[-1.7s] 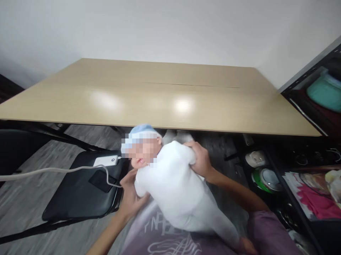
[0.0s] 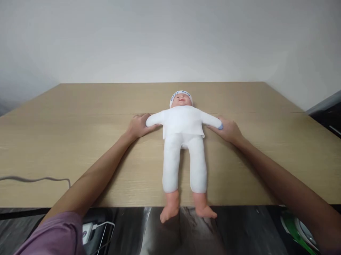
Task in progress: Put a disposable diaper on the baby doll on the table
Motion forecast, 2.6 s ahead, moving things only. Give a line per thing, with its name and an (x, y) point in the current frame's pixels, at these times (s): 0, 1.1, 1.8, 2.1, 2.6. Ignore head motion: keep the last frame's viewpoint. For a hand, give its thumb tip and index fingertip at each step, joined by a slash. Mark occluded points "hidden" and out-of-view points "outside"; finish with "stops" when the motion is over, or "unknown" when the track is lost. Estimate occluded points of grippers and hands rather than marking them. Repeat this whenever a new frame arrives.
baby doll in white outfit: (183, 131) (183, 109) stops
left hand: (160, 125)/(151, 121) (144, 106)/(143, 110) stops
right hand: (208, 126)/(214, 124) (221, 109)/(220, 109) (220, 107)/(220, 108) (220, 106)/(220, 108) (224, 104)/(222, 107)

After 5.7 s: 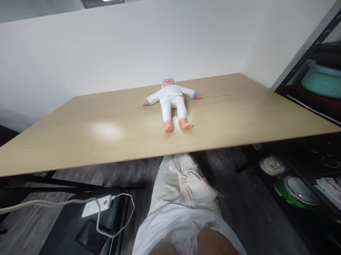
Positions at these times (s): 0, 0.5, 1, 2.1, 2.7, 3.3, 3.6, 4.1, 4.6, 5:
white disposable diaper: (193, 181) (193, 181) (193, 181) (189, 179) (181, 165) (177, 147) (179, 152) (178, 148) (178, 139) (174, 119)

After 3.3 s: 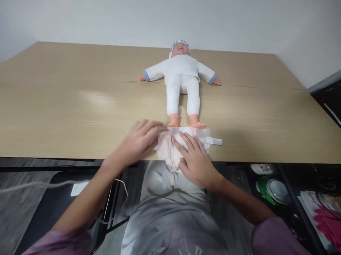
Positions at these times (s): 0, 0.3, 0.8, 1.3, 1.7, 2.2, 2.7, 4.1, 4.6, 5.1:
baby doll in white outfit: (182, 76) (182, 76) (183, 76) (186, 69) (182, 65) (180, 69) (177, 72) (179, 85) stops
white disposable diaper: (181, 154) (183, 161) (182, 154) (182, 139) (179, 109) (179, 107) (178, 102) (181, 94) (179, 80) (180, 94)
left hand: (159, 139)/(168, 132) (173, 117)/(194, 108) (192, 115)/(199, 114) (205, 69)/(206, 56) (200, 43)/(204, 31) unknown
right hand: (183, 159)/(172, 140) (174, 157)/(170, 139) (174, 158)/(170, 137) (171, 124)/(170, 109) (169, 94)/(170, 84) (188, 97)/(189, 92) (201, 105)/(191, 102) (197, 90)/(195, 97) (190, 64)/(190, 72) (200, 78)/(200, 86)

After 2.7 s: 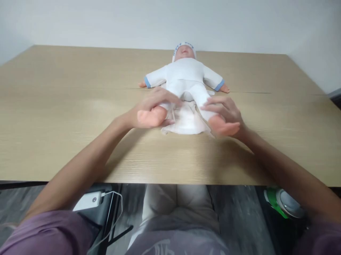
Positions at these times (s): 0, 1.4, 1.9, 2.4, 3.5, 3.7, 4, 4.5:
baby doll in white outfit: (185, 81) (188, 96) stops
white disposable diaper: (186, 118) (190, 107) (185, 87) (187, 104) (190, 111) (190, 111) (189, 111) (186, 104)
left hand: (176, 125)/(183, 108) (175, 101)/(174, 102) (177, 68)/(177, 72) (170, 86)/(168, 83) (207, 101)/(202, 88) (207, 102)/(202, 87) (204, 102)/(202, 84) (171, 97)/(166, 87)
right hand: (211, 118)/(199, 113) (207, 101)/(204, 108) (198, 69)/(196, 77) (210, 86)/(209, 93) (216, 104)/(224, 112) (209, 88)/(219, 100) (201, 89)/(201, 94) (204, 108)/(197, 90)

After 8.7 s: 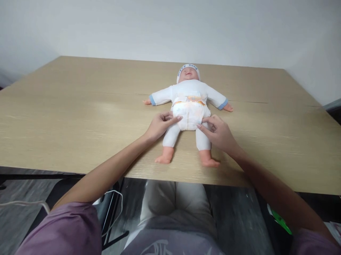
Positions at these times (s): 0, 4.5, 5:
baby doll in white outfit: (190, 102) (190, 251) (190, 250)
white disposable diaper: (190, 115) (202, 253) (202, 252)
right hand: (198, 126)/(199, 125) (195, 220)/(189, 211) (195, 219)/(188, 211)

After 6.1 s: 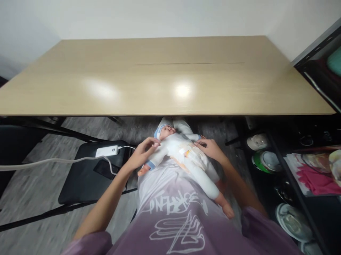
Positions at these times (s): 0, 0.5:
left hand: (158, 144)/(160, 144) (188, 151)/(187, 149)
right hand: (195, 143)/(194, 146) (197, 138)/(195, 136)

